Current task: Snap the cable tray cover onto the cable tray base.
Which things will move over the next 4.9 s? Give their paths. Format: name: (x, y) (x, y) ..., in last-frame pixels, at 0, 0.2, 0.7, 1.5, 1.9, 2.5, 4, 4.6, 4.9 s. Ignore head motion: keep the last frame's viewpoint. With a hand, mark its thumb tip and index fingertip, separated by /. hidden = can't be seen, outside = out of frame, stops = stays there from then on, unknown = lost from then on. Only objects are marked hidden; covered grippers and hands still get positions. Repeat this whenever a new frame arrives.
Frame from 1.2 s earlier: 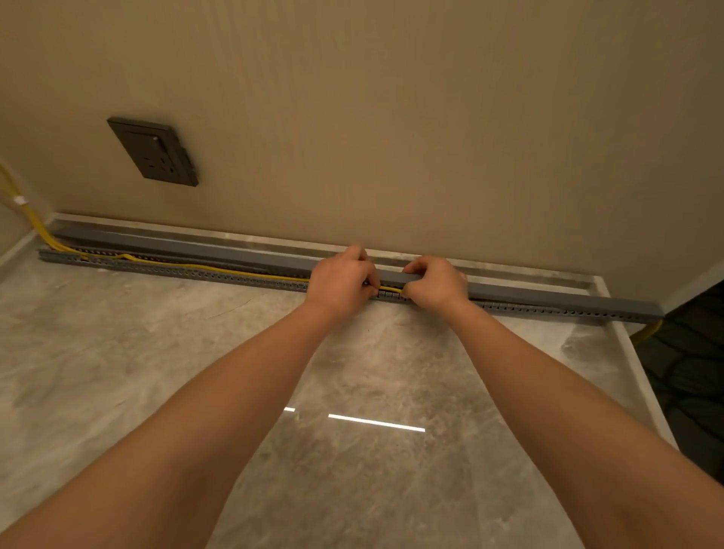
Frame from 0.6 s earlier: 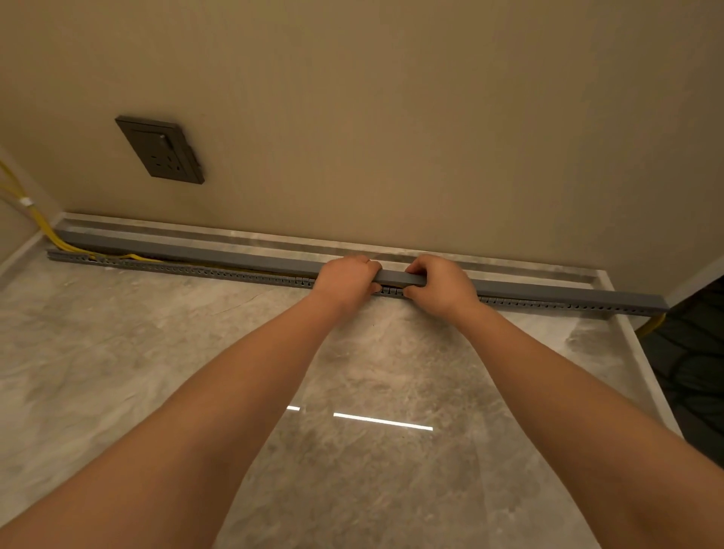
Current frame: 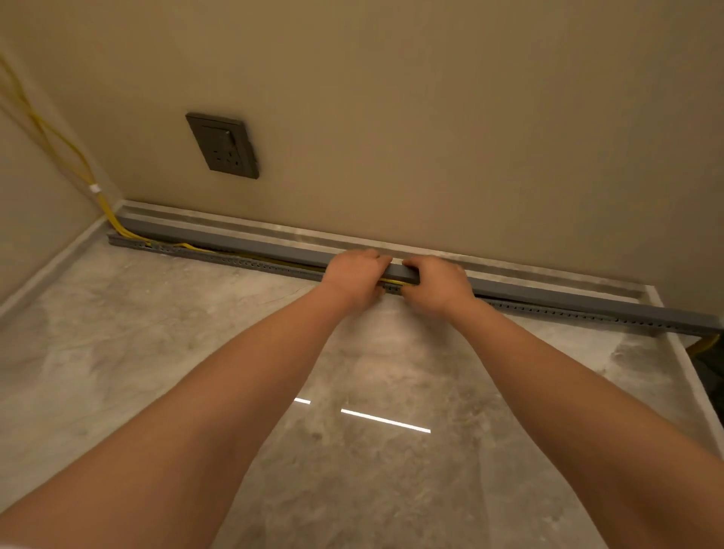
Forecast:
gray cable tray cover: (393, 272) (383, 270) (326, 261) (262, 248) (247, 246) (245, 235) (247, 253) (248, 247) (247, 245)
gray slotted cable tray base: (390, 289) (381, 287) (325, 279) (261, 266) (235, 260) (236, 257) (246, 266) (254, 261) (249, 257)
yellow cable bundle: (96, 192) (96, 192) (96, 192) (96, 192) (93, 178) (73, 181) (93, 184) (99, 195) (99, 195)
left hand: (384, 283)/(386, 258) (344, 277)/(346, 248) (232, 266)/(242, 237) (135, 243)/(144, 210) (112, 237)/(120, 204) (96, 229)/(98, 198) (120, 237)/(135, 223) (132, 240)/(139, 222) (132, 234)/(135, 220)
right hand: (404, 286)/(399, 274) (360, 280)/(361, 273) (239, 259)/(246, 251) (156, 231)/(167, 213) (142, 230)/(145, 217) (143, 218)/(148, 210) (143, 241)/(151, 234) (139, 241)/(152, 235) (141, 240)/(154, 240)

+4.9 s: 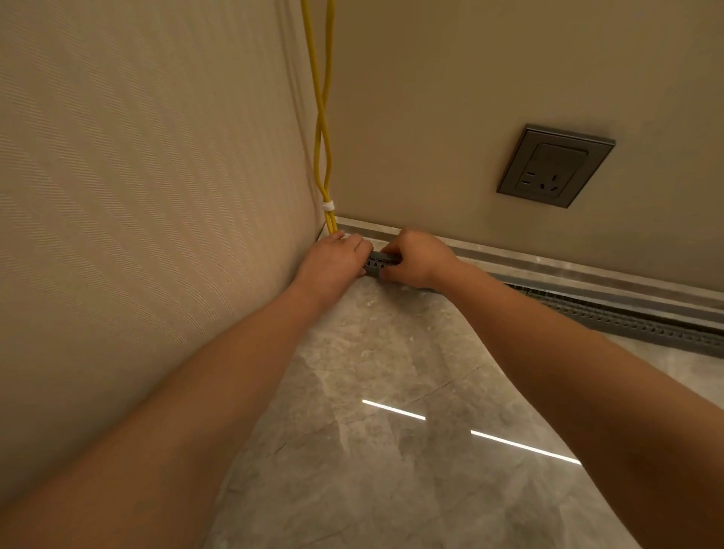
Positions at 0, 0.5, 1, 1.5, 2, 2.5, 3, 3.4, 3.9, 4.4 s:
gray cable tray cover: (537, 290) (534, 281) (526, 283) (583, 312) (699, 334) (700, 333) outside (694, 307) (690, 298) outside
gray slotted cable tray base: (543, 306) (533, 297) (526, 298) (581, 328) (703, 355) (695, 350) (720, 354) (690, 322) (686, 313) outside
left hand: (364, 263)/(364, 245) (368, 258)/(370, 241) (367, 258)/(366, 243) (392, 281)/(396, 263) (515, 310)/(519, 288) (674, 337)/(670, 318) (682, 333)/(684, 327) (653, 300)/(655, 291) (652, 296)/(654, 278) outside/(720, 293)
right hand: (380, 272)/(388, 270) (381, 262)/(391, 261) (383, 262)/(395, 266) (433, 294)/(426, 280) (588, 339)/(572, 304) outside outside outside outside outside

